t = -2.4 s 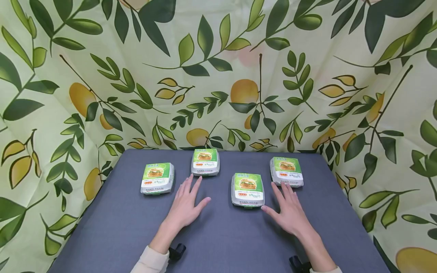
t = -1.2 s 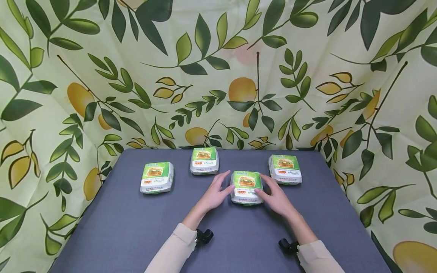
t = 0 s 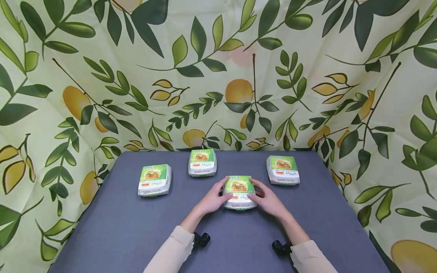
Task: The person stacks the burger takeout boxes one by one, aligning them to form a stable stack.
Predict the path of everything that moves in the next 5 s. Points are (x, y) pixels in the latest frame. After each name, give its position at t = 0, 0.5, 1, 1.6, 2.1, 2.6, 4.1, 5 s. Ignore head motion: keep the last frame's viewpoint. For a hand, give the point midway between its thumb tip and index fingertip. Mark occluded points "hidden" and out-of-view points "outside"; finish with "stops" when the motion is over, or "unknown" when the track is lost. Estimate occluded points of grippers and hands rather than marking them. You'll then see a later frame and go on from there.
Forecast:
green and white burger box: (239, 192) (232, 197) (228, 204) stops
left hand: (233, 186) (224, 192) (220, 199) (222, 204) stops
right hand: (251, 188) (242, 193) (239, 199) (241, 203) (241, 202) (256, 193) (295, 165) (292, 169)

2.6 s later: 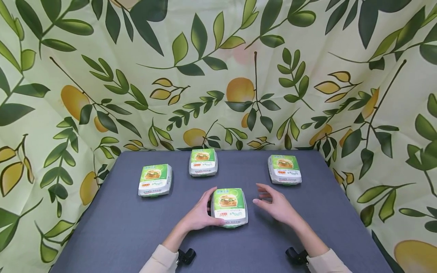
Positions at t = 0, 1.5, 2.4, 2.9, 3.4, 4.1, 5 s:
green and white burger box: (284, 169) (284, 169) (283, 171) (279, 175) (274, 179) (266, 184) (257, 188)
right hand: (258, 194) (297, 165) (293, 169) (290, 174) (284, 177) (277, 182) (267, 187)

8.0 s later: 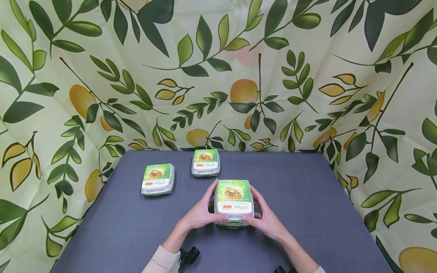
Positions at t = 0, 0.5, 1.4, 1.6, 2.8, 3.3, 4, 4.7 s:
left hand: (225, 198) (223, 197) (205, 171) (203, 167) stops

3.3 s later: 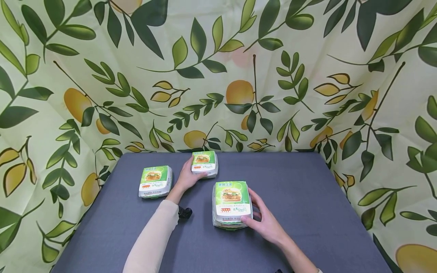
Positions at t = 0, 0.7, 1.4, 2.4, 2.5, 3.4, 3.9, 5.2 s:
green and white burger box: (204, 164) (202, 167) (203, 166) (207, 160) (208, 160) (218, 173) (220, 181) (228, 186)
left hand: (201, 165) (199, 168) (199, 167) (201, 162) (201, 162) (212, 175) (216, 182) (223, 187)
right hand: (248, 204) (247, 204) (248, 205) (248, 205) (248, 205) (248, 205) (248, 204) (249, 192)

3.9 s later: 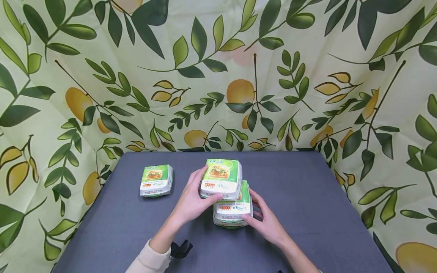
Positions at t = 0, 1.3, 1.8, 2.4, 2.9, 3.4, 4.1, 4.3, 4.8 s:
green and white burger box: (221, 180) (229, 185) (232, 185) stops
left hand: (217, 181) (223, 186) (221, 186) (220, 185) (218, 185) (206, 179) (171, 169) (165, 169) (155, 171)
right hand: (249, 203) (249, 191) stops

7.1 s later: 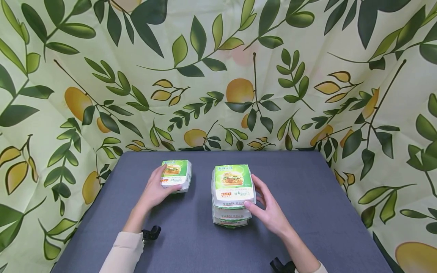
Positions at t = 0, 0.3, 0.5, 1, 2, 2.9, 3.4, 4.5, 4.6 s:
green and white burger box: (175, 176) (179, 173) (180, 171) (181, 164) (191, 157) (209, 161) (217, 163) (227, 165) (228, 165)
left hand: (173, 176) (176, 173) (178, 171) (178, 165) (188, 159) (208, 162) (216, 164) (228, 167) (227, 167)
right hand: (251, 190) (251, 190) (252, 190) (252, 190) (251, 190) (252, 190) (257, 183) (249, 174) (249, 174)

